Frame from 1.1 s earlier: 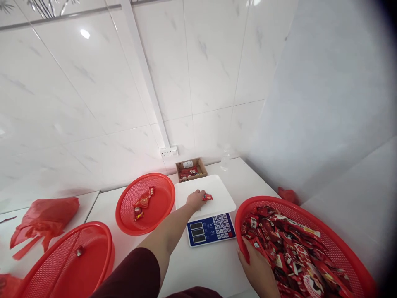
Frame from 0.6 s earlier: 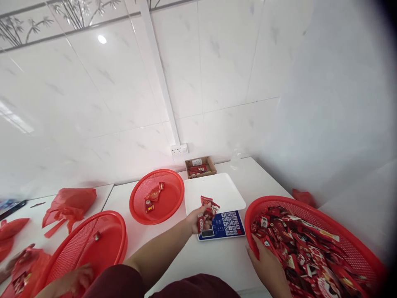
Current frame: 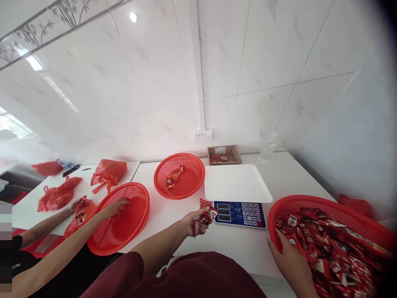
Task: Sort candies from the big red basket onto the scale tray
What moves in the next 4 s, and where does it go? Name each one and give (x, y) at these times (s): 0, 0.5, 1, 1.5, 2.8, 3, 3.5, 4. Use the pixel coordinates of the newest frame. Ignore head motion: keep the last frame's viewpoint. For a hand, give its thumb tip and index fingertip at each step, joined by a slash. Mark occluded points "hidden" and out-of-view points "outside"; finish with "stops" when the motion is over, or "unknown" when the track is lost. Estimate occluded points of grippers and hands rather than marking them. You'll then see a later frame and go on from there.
bunch of dark red candies: (204, 217) (152, 196) hidden hidden (136, 218) stops
left hand: (209, 206)/(210, 218) (156, 188)/(154, 195) unknown
right hand: (270, 236)/(275, 230) (270, 236)/(275, 230) (271, 237)/(274, 228) (334, 255)/(345, 246) (321, 269)/(317, 259) (331, 268)/(339, 261) (321, 274)/(322, 259) (339, 257)/(339, 253)

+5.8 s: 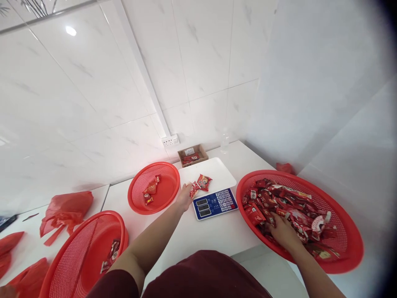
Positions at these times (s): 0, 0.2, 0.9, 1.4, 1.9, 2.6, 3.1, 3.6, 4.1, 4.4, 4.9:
handful of small red candies: hidden hidden hidden (272, 223) (268, 223) (296, 213) (217, 221) (207, 208) (190, 181) (189, 183) (197, 213)
left hand: (192, 182)/(189, 182) (191, 186)/(189, 183) (190, 188)/(192, 185) (186, 192)/(187, 192) (187, 197)/(188, 198) (193, 197)/(192, 196) (219, 207)/(227, 220) (204, 196)/(210, 202) (189, 175)/(189, 175) (190, 179)/(190, 177) (195, 210)/(196, 205)
right hand: (269, 222)/(270, 213) (266, 221)/(267, 211) (268, 214)/(272, 206) (274, 224)/(269, 225) (266, 228)/(264, 219) (290, 211)/(291, 214) (217, 225)/(212, 220) (234, 222)/(232, 210) (258, 225)/(256, 222) stops

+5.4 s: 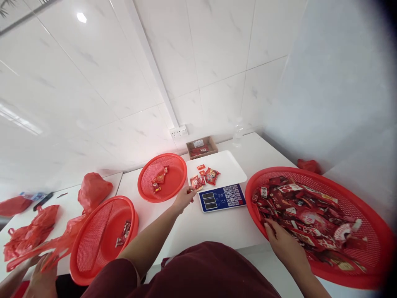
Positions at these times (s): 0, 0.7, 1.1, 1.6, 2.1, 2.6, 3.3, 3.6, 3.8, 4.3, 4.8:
handful of small red candies: (192, 190) (201, 168) (200, 185) (197, 216) (194, 203) (213, 224) (230, 236) (260, 216) (270, 216) (226, 225) (269, 217)
left hand: (197, 190)/(196, 191) (205, 173)/(204, 174) (200, 181)/(201, 185) (199, 208)/(197, 211) (194, 197)/(195, 201) (219, 225)/(215, 221) (234, 232)/(231, 235) (226, 227)/(224, 218) (219, 223)/(217, 219) (227, 220)/(222, 219) (203, 207)/(201, 209)
right hand: (267, 225)/(264, 221) (269, 225)/(264, 221) (269, 226)/(266, 223) (269, 226)/(266, 223) (269, 226)/(266, 223) (254, 227)/(252, 229) (224, 236)/(226, 249) (254, 217)/(251, 222) (266, 217)/(263, 219) (221, 228)/(216, 234) (263, 217)/(261, 226)

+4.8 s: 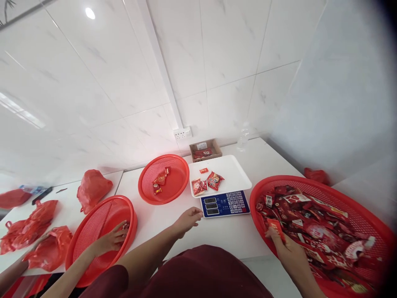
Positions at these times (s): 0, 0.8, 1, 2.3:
left hand: (205, 214)/(203, 215) (212, 194)/(202, 176) (217, 187)/(205, 171) (199, 197)/(194, 184)
right hand: (270, 228)/(266, 237) (264, 226)/(261, 228) stops

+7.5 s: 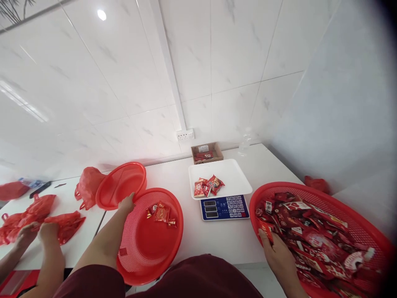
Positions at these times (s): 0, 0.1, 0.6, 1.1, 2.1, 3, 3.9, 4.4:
red and white snack packet: (200, 189) (200, 189) (200, 189) (200, 189) (203, 187) (175, 186) stops
handful of small red candies: (266, 229) (267, 230) (267, 229) (266, 230) (266, 229) (264, 227) (266, 229) (246, 233)
red plastic basket: (149, 236) (145, 240) (114, 243) stops
red plastic basket: (122, 185) (129, 181) (151, 175) (166, 177) stops
left hand: (135, 203)/(135, 193) (133, 204)/(135, 193) (131, 203)/(144, 193) (155, 197)/(163, 189) (202, 195)/(207, 188) (214, 191)/(209, 177) (182, 178)/(176, 168) (252, 256)/(251, 222)
right hand: (260, 230)/(260, 234) (260, 230)/(259, 234) (260, 230)/(259, 232) (260, 230)/(258, 232) (260, 229)/(257, 232) (261, 230)/(257, 230) (260, 230)/(257, 231) (244, 240)/(237, 233)

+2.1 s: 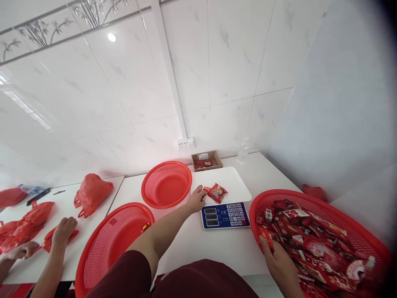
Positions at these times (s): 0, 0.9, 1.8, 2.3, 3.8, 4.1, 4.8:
red and white snack packet: (203, 195) (176, 193) stops
handful of small red candies: (267, 238) (265, 236) (267, 237) (247, 241) (201, 177) stops
left hand: (203, 203)/(208, 195) (215, 198)/(209, 185) (183, 185)/(177, 175) (253, 264)/(251, 229) (208, 209)/(201, 204) (209, 212)/(206, 208) (213, 215)/(212, 216)
right hand: (261, 237)/(259, 240) (261, 238)/(258, 239) (261, 238)/(258, 239) (245, 249)/(238, 241) unknown

